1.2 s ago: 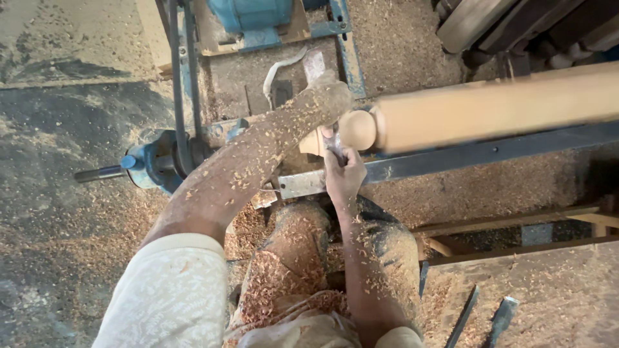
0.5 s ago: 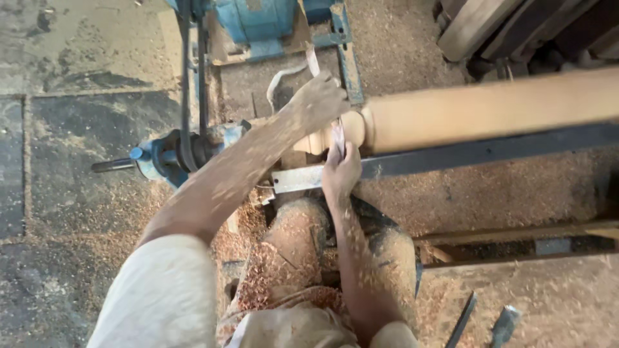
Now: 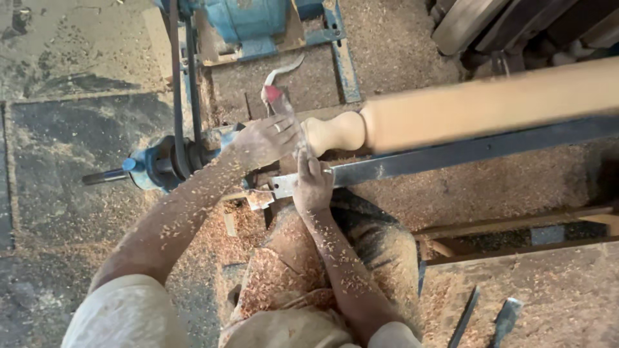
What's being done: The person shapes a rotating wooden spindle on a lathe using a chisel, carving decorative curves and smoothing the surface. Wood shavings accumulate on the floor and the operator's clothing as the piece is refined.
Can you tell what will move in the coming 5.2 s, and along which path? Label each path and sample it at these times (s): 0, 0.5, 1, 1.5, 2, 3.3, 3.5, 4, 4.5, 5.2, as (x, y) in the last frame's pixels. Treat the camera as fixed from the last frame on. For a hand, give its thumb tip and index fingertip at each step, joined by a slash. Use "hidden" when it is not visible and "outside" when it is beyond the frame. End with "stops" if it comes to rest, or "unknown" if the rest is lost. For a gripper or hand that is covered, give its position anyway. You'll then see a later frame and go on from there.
sandpaper strip: (292, 130) (298, 136) (316, 98) (304, 89) (349, 137) (336, 140) (338, 137) (359, 131) (360, 125) (352, 130)
left hand: (289, 139)/(300, 131) (296, 136)/(305, 127) (334, 117)/(330, 115) (330, 120)/(326, 120) (349, 116)/(348, 117) (331, 115)/(334, 107) (336, 120)/(335, 121) (357, 112)/(356, 109) (356, 118)/(352, 120) (346, 122)/(354, 103)
right hand: (300, 175)/(305, 149) (304, 169)/(305, 147) (327, 147)/(333, 150) (329, 146)/(334, 149) (346, 144)/(348, 151) (328, 146)/(337, 142) (334, 143)/(340, 151) (354, 136)/(355, 142) (354, 152)/(366, 134) (343, 164)/(351, 147)

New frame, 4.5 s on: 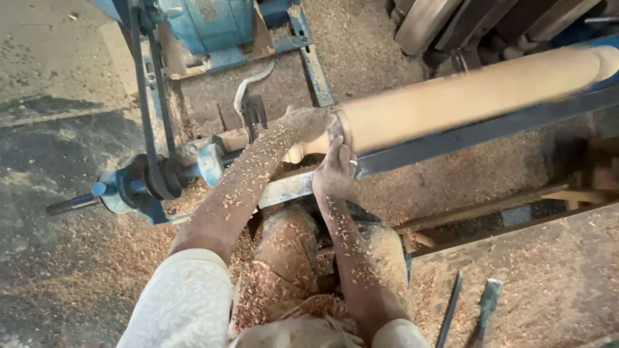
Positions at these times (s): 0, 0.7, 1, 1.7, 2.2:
sandpaper strip: (335, 128) (328, 133) (324, 134) (302, 139) (393, 200)
left hand: (330, 121)/(326, 123) (321, 126)/(327, 107) (315, 127)/(320, 110) (291, 134)/(284, 133) (223, 219)/(245, 225)
right hand: (331, 154)/(341, 136) (322, 168)/(328, 150) (319, 167)/(326, 147) (308, 171)/(310, 148) (410, 253)/(412, 239)

